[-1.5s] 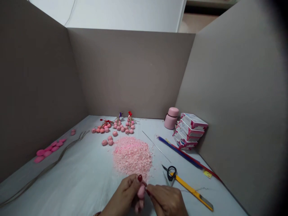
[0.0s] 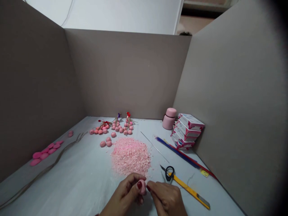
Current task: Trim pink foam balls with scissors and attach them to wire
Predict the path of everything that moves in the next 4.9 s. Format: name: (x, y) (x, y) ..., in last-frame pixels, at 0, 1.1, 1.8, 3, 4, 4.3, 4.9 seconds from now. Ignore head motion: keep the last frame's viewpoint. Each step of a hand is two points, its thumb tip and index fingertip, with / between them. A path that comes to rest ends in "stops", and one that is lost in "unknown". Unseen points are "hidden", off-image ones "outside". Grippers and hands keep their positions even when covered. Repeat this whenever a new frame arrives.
pink foam ball: (142, 187) (140, 192) (140, 188) (136, 201) (132, 178) (132, 193) (137, 198)
thin bent wire: (147, 185) (145, 187) (145, 186) (142, 195) (149, 177) (152, 174) (148, 179)
left hand: (142, 183)/(147, 185) (139, 175)/(142, 196) (148, 194)/(144, 183) (142, 185)/(137, 209) (134, 176)/(137, 172) (133, 198)/(133, 195) (137, 190)/(137, 180)
right hand: (154, 190)/(146, 193) (153, 194)/(145, 190) (152, 191)/(145, 189) (150, 198)/(143, 194) (159, 183)/(151, 180) (162, 178)/(154, 176) (157, 183)/(149, 183)

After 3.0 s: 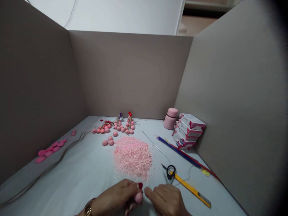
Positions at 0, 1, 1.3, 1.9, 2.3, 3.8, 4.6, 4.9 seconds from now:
pink foam ball: (139, 197) (134, 175) (135, 190) (140, 195) (140, 195) (132, 178) (141, 188) (142, 187)
thin bent wire: (144, 192) (151, 175) (154, 172) (150, 177) (147, 180) (148, 180) (146, 189) (147, 188)
left hand: (144, 182)/(139, 205) (136, 174)/(139, 170) (135, 195)/(135, 192) (139, 187)/(139, 177) (139, 177)/(139, 185) (135, 179)/(137, 175) (151, 190)/(141, 187) (150, 192)/(140, 194)
right hand: (152, 195)/(145, 191) (161, 180)/(153, 178) (163, 176)/(155, 174) (159, 181)/(151, 181) (158, 184)/(149, 184) (158, 187)/(150, 181) (151, 189)/(151, 205) (156, 191)/(148, 193)

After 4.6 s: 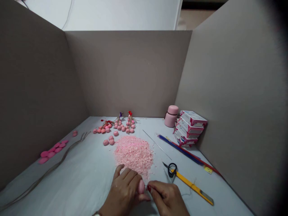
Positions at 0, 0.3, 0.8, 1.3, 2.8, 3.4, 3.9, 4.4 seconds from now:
pink foam ball: (141, 187) (142, 186) (139, 184) (143, 185) (143, 182) (151, 166) (181, 163) (183, 160)
thin bent wire: (147, 188) (148, 187) (149, 183) (149, 184) (149, 181) (157, 168) (189, 166) (190, 163)
left hand: (151, 189)/(141, 185) (151, 190)/(141, 192) (150, 188)/(142, 180) (152, 190)/(143, 185) (144, 191)/(143, 172) (124, 214)/(134, 201) (92, 180)/(100, 172) outside/(136, 213)
right hand: (152, 188)/(152, 203) (156, 190)/(148, 192) (154, 185)/(155, 200) (156, 189)/(153, 199) (152, 182)/(153, 194) (161, 169)/(159, 177) (190, 170)/(186, 170) (192, 168)/(189, 170)

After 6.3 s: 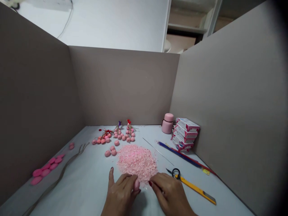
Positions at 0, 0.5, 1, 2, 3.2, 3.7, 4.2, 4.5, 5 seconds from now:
pink foam ball: (136, 184) (137, 186) (138, 192) (135, 188) (138, 192) (140, 193) (142, 195) (139, 190) (141, 192)
thin bent wire: (146, 182) (145, 186) (145, 190) (150, 188) (152, 186) (150, 192) (149, 191) (148, 186) (146, 191)
left hand: (136, 182)/(139, 180) (135, 184)/(139, 181) (137, 191)/(139, 185) (136, 188)/(137, 184) (141, 191)/(142, 190) (140, 191)/(143, 189) (142, 195)/(144, 188) (140, 192)/(140, 186) (142, 192)/(140, 189)
right hand: (151, 186)/(149, 193) (150, 189)/(148, 197) (154, 191)/(149, 195) (159, 187)/(159, 197) (155, 188)/(153, 198) (154, 194)/(153, 206) (155, 190)/(150, 196) (156, 184)/(152, 189) (155, 185)/(152, 191)

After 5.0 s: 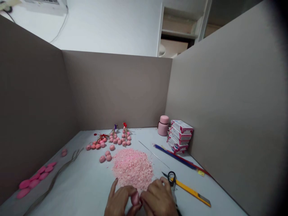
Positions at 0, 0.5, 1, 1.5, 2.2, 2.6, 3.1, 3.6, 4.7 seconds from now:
thin bent wire: (140, 197) (140, 197) (144, 191) (142, 192) (140, 198) (141, 193) (141, 194) (141, 195) (143, 193)
right hand: (150, 190)/(146, 197) (151, 193)/(146, 200) (151, 192)/(147, 198) (152, 189)/(149, 196) (150, 194)/(146, 204) (150, 190)/(146, 197) (149, 193)/(145, 201) (149, 193)/(147, 203) (149, 193)/(148, 205)

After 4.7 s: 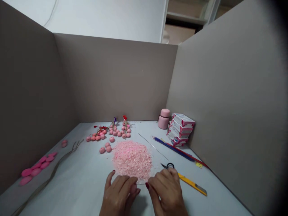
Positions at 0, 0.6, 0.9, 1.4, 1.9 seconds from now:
thin bent wire: (143, 184) (142, 164) (147, 163) (155, 166) (156, 164)
left hand: (136, 185)/(140, 184) (133, 187)/(137, 182) (140, 195)/(143, 190) (140, 194)/(140, 183) (140, 194)/(140, 184)
right hand: (148, 184)/(147, 194) (138, 187)/(140, 182) (139, 180)/(141, 190) (151, 174)/(149, 183) (150, 177)/(148, 186)

